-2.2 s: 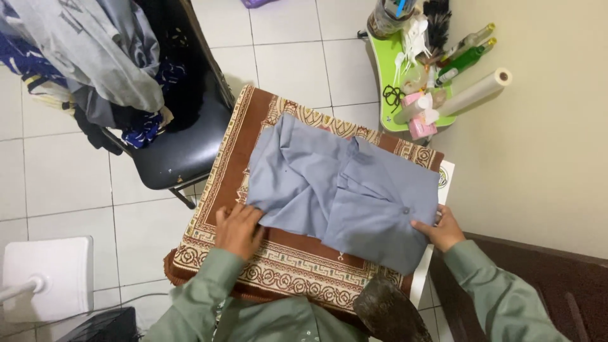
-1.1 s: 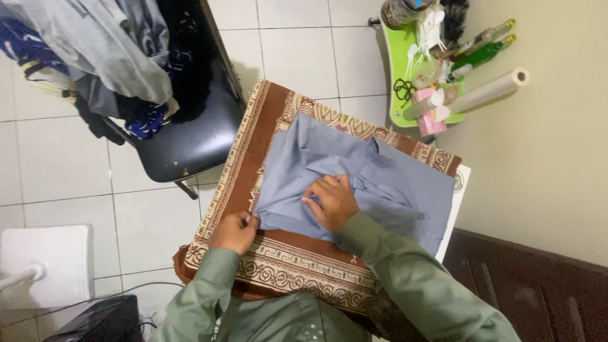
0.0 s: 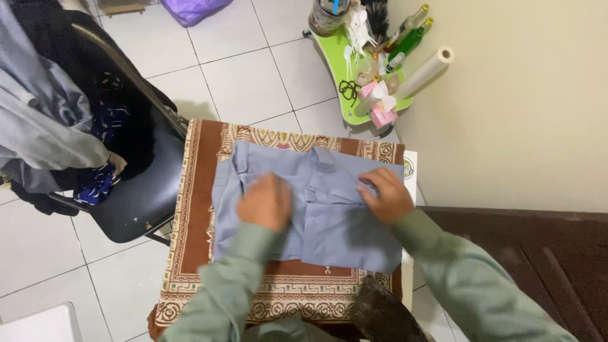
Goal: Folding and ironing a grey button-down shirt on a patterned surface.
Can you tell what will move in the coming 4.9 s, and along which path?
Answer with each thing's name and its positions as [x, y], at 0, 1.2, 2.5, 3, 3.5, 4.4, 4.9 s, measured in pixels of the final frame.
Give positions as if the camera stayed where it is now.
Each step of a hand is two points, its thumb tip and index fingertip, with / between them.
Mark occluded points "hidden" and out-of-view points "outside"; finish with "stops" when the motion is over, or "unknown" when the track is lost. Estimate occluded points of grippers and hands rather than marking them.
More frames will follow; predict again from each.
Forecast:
grey buttoned garment: [309, 206] [306, 204] [302, 206] [303, 208] [304, 207] [304, 210] [293, 204]
left hand: [285, 186]/[276, 186] [316, 201]/[308, 205] [329, 213]/[317, 207] [327, 214]/[308, 211] [329, 201]/[319, 201] [283, 196]/[282, 222] [227, 189]/[229, 202]
right hand: [358, 188]/[358, 178] [344, 225]/[345, 223] [392, 268]/[386, 260] [381, 192]/[403, 183] [394, 172]/[396, 167] [365, 175]/[367, 169] [325, 169]/[334, 162]

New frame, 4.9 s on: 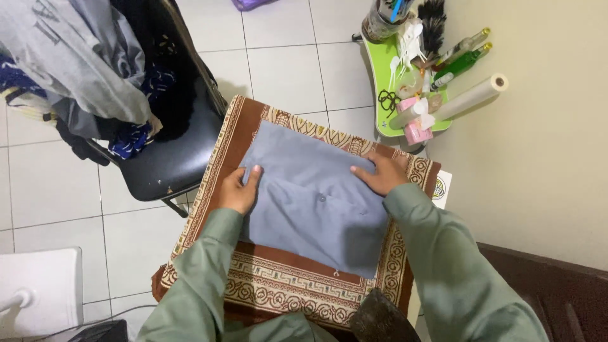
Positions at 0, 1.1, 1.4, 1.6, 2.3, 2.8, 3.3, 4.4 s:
left hand: [257, 170]/[255, 183] [348, 282]/[341, 289] [361, 259]/[354, 266] [360, 264]/[351, 264] [296, 235]/[283, 226] [316, 208]/[308, 161] [289, 145]/[281, 126] [266, 253]/[258, 203]
right hand: [356, 169]/[364, 164] [394, 190]/[408, 183] [381, 201]/[382, 209] [385, 202]/[390, 203] [385, 216]/[399, 200] [360, 207]/[377, 175] [365, 192]/[378, 163] outside/[429, 327]

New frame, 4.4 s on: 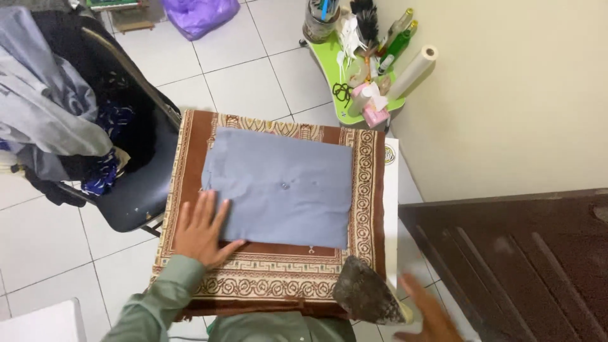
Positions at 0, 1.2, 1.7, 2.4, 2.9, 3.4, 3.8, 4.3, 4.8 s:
green and cream clothes iron: [371, 293] [339, 225] [322, 194] [364, 177] [330, 234] [279, 235] [355, 237] [270, 199] [278, 236]
left hand: [241, 244]/[225, 199] [295, 222]/[291, 179] [301, 207]/[286, 157] [288, 207]/[275, 156] [235, 225]/[228, 183] [223, 233]/[211, 233] [222, 234]/[210, 237] [218, 232]/[213, 237] [217, 232]/[210, 237]
right hand: [389, 341]/[402, 279] [331, 208]/[355, 215] [313, 185]/[331, 184] [360, 157]/[378, 154] [314, 242]/[321, 228] [261, 248]/[263, 237] [342, 243]/[348, 226] [249, 203]/[261, 193] [257, 243]/[263, 230]

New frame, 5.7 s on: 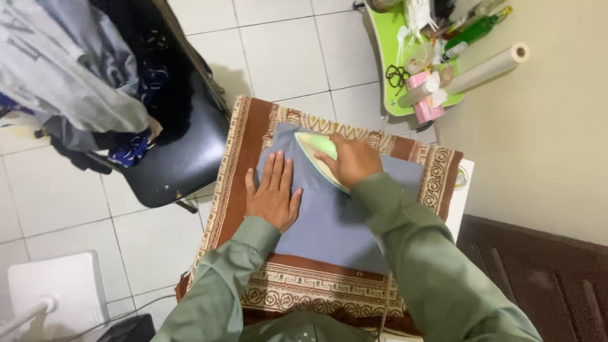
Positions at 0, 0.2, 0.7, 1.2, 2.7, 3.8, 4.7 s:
green and cream clothes iron: [327, 160] [352, 161] [436, 186] [396, 221] [417, 204] [370, 292] [282, 202]
left hand: [300, 190]/[288, 161] [299, 176]/[287, 145] [303, 174]/[292, 144] [337, 221]/[332, 187] [327, 208]/[324, 173] [261, 218]/[256, 187] [255, 224]/[252, 193]
right hand: [316, 154]/[332, 144] [343, 153]/[363, 148] [431, 168]/[445, 172] [377, 213]/[393, 211] [407, 186]/[421, 181] [354, 271]/[362, 258] [278, 181]/[291, 173]

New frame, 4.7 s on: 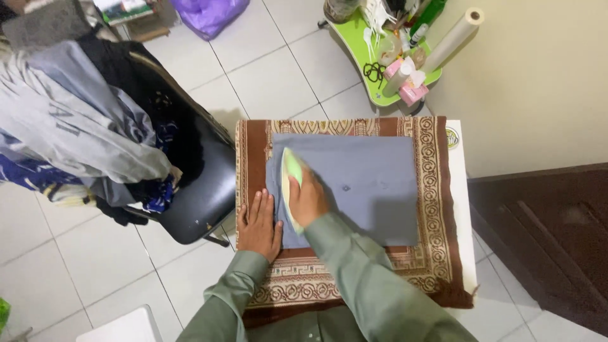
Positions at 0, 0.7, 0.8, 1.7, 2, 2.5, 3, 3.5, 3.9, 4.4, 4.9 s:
grey buttoned garment: [342, 190] [342, 190] [342, 190] [342, 190] [342, 190] [342, 190] [342, 190] [342, 190] [343, 187] [325, 186] [304, 191]
green and cream clothes iron: [297, 188] [344, 239] [374, 230] [381, 147] [443, 154] [459, 249] [441, 277] [445, 270] stops
left hand: [280, 223]/[271, 196] [277, 219]/[270, 194] [283, 215]/[270, 190] [330, 212]/[306, 185] [329, 212]/[314, 182] [414, 197]/[407, 170] [354, 204]/[342, 175] [382, 254]/[379, 232] [391, 244]/[392, 235] [343, 218]/[351, 203] [303, 232]/[305, 234]
right hand: [290, 176]/[300, 168] [342, 236]/[342, 220] [370, 226]/[376, 218] [376, 141]/[381, 131] [439, 145]/[451, 146] [461, 262]/[471, 252] [427, 302]/[436, 283] [494, 290]/[495, 272] [405, 179]/[412, 179] [357, 175]/[368, 152] [315, 148]/[321, 139]

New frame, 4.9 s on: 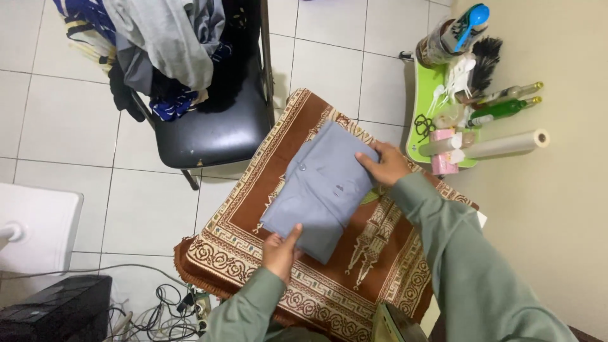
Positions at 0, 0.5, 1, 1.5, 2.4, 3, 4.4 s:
grey buttoned garment: [321, 190] [324, 191] [335, 195] [374, 226] [366, 227] [372, 224] [361, 226]
left hand: [297, 227]/[297, 229] [273, 221]/[256, 219] [325, 191]/[306, 190] [378, 205]/[369, 207] [391, 227]/[399, 202] [367, 246]/[375, 198] [312, 235]/[299, 228]
right hand: [357, 157]/[365, 153] [367, 156]/[394, 144] [351, 215]/[367, 188] [416, 228]/[418, 210] [411, 232]/[423, 222] [371, 244]/[388, 208] [365, 188]/[365, 183]

